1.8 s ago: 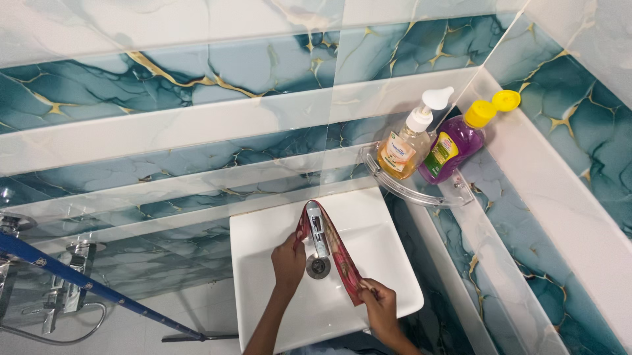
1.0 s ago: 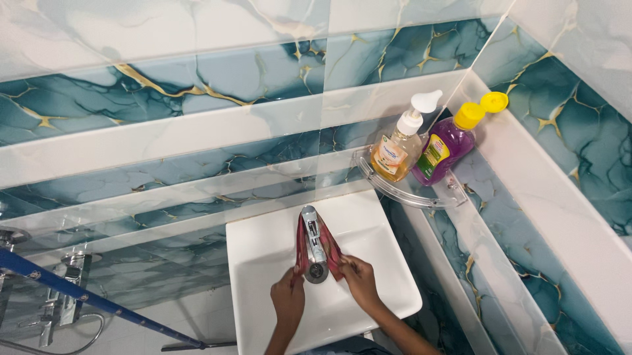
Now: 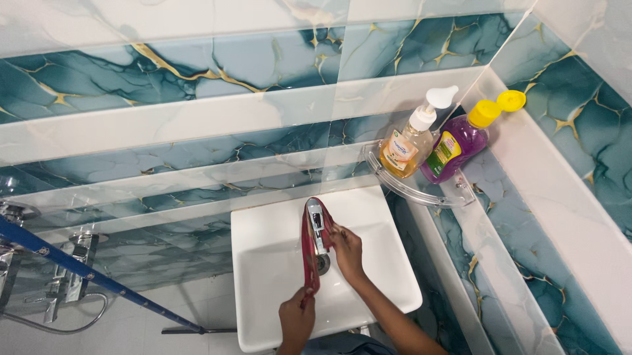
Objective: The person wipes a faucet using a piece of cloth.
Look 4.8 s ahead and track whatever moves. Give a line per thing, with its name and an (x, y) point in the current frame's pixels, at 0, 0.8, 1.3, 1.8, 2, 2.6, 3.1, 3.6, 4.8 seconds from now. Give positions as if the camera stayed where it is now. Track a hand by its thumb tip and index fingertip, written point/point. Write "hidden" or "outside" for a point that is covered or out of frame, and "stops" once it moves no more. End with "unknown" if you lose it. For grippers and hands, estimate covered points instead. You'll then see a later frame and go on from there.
red patterned cloth: (308, 251) (302, 238) (308, 254) (310, 236) (304, 251) (328, 252) (302, 227) (310, 246) (312, 264)
left hand: (310, 293)/(309, 286) (300, 274)/(300, 265) (312, 313)/(311, 306) (308, 268)/(309, 268) (307, 314)/(306, 307) (311, 268)/(309, 255) (309, 214)/(304, 208) (313, 237)/(307, 236) (315, 259)/(308, 259)
right hand: (335, 234)/(330, 226) (337, 264)/(331, 257) (329, 219)/(322, 212) (347, 254)/(341, 248) (321, 195)/(315, 192) (359, 252)/(345, 235) (321, 231)/(317, 213) (319, 236)/(315, 228) (324, 257)/(319, 249)

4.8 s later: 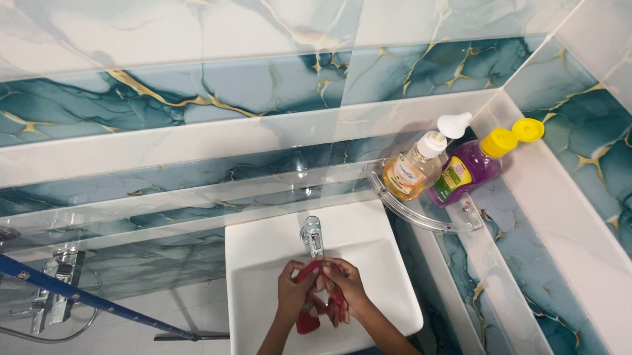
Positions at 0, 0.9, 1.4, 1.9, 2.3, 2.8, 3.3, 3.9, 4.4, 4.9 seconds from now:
red patterned cloth: (312, 276) (312, 277) (310, 270) (331, 354) outside outside outside outside outside outside
blue long-handled floor squeegee: (63, 290) (63, 290) (63, 290) (63, 290) (63, 290) (63, 290) (54, 269) (172, 245) (180, 248) (124, 269)
left hand: (315, 271)/(308, 271) (313, 268)/(304, 266) (308, 254)/(301, 258) outside/(300, 341) outside outside outside outside outside outside
right hand: (324, 270)/(320, 261) (326, 266)/(321, 258) (323, 251)/(318, 244) (334, 341)/(324, 333) outside outside (72, 267)/(99, 241) (180, 241)/(194, 229) (207, 258)/(236, 239) outside

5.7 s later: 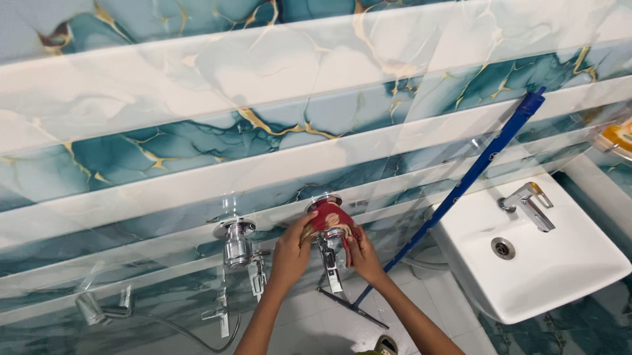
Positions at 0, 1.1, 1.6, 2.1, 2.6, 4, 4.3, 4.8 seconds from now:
red patterned cloth: (332, 220) (324, 224) (327, 218) (322, 220) (325, 218) (320, 219) (318, 210) (324, 208)
left hand: (311, 231)/(309, 214) (308, 250)/(307, 237) (307, 240)/(308, 230) (307, 245)/(307, 236) (311, 245)/(310, 237) (310, 248)/(310, 245) (305, 232)/(306, 216) (310, 234)/(308, 218)
right hand: (349, 232)/(346, 222) (351, 227)/(345, 216) (353, 223)/(346, 212) (346, 225)/(341, 216) (349, 226)/(342, 212) (344, 227)/(337, 221) (335, 244)/(331, 237) (338, 239)/(334, 238)

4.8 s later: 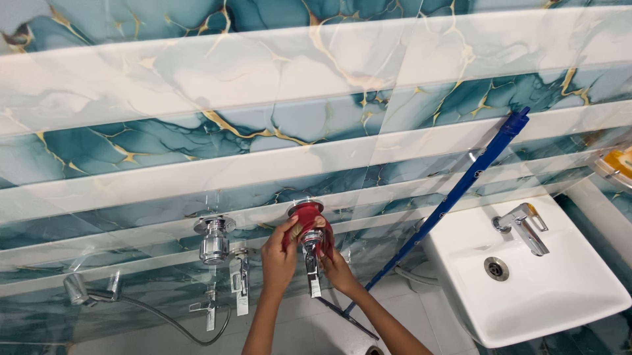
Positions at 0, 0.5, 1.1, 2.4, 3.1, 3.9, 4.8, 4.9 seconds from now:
left hand: (288, 242)/(288, 226) (285, 248)/(284, 232) (294, 256)/(291, 245) (288, 246)/(284, 231) (292, 258)/(288, 248) (292, 248)/(288, 234) (291, 243)/(285, 227) (291, 243)/(289, 231)
right hand: (319, 250)/(316, 249) (322, 255)/(316, 247) (323, 249)/(321, 241) (317, 248)/(315, 249) (325, 241)/(321, 234) (320, 251)/(317, 249) (320, 252)/(318, 244) (321, 255)/(321, 238)

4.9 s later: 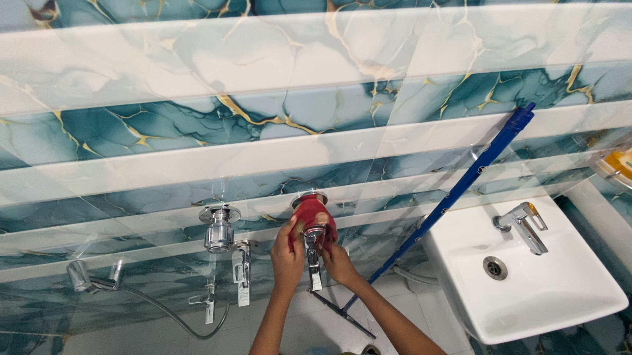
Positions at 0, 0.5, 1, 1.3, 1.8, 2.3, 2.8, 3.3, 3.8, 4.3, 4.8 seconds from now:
red patterned cloth: (310, 214) (309, 217) (311, 216) (308, 220) (306, 221) (308, 217) (309, 218) (308, 217) (308, 216) (322, 278) (329, 298)
left hand: (295, 235)/(294, 223) (293, 239)/(292, 225) (298, 240)/(296, 226) (296, 245)/(294, 237) (294, 250)/(291, 240) (297, 246)/(295, 239) (302, 253)/(296, 244) (298, 252)/(294, 244) (297, 253)/(295, 249) (269, 315)/(263, 290) (321, 329)/(329, 303)
right hand: (324, 248)/(325, 231) (323, 249)/(320, 246) (321, 247)/(320, 248) (325, 241)/(323, 230) (325, 239)/(323, 231) (328, 236)/(324, 225) (327, 234)/(326, 221) (327, 233)/(324, 224) (326, 228)/(326, 224) (372, 269)/(360, 247) (345, 288)/(332, 283)

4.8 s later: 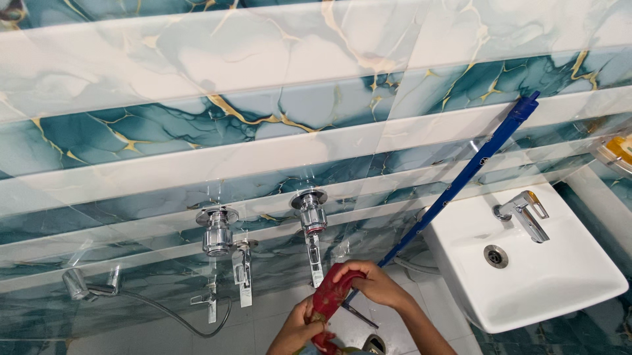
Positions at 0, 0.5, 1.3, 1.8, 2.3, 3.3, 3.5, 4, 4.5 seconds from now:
red patterned cloth: (331, 296) (321, 291) (311, 295) (312, 283) (309, 282) (318, 306) (316, 305) (313, 292) (313, 290)
left hand: (324, 327)/(331, 300) (318, 300)/(317, 279) (308, 265)/(305, 264) (311, 253)/(308, 253) (305, 243)/(301, 245) (316, 280)/(314, 282) (313, 271)/(311, 275) (308, 263)/(306, 265) (308, 259)/(306, 261)
right hand: (347, 286)/(334, 280) (346, 299)/(327, 278) (319, 268)/(315, 259) (324, 251)/(320, 247) (316, 243)/(311, 242) (329, 285)/(327, 276) (326, 273)/(323, 266) (321, 259)/(319, 253) (321, 256)/(319, 249)

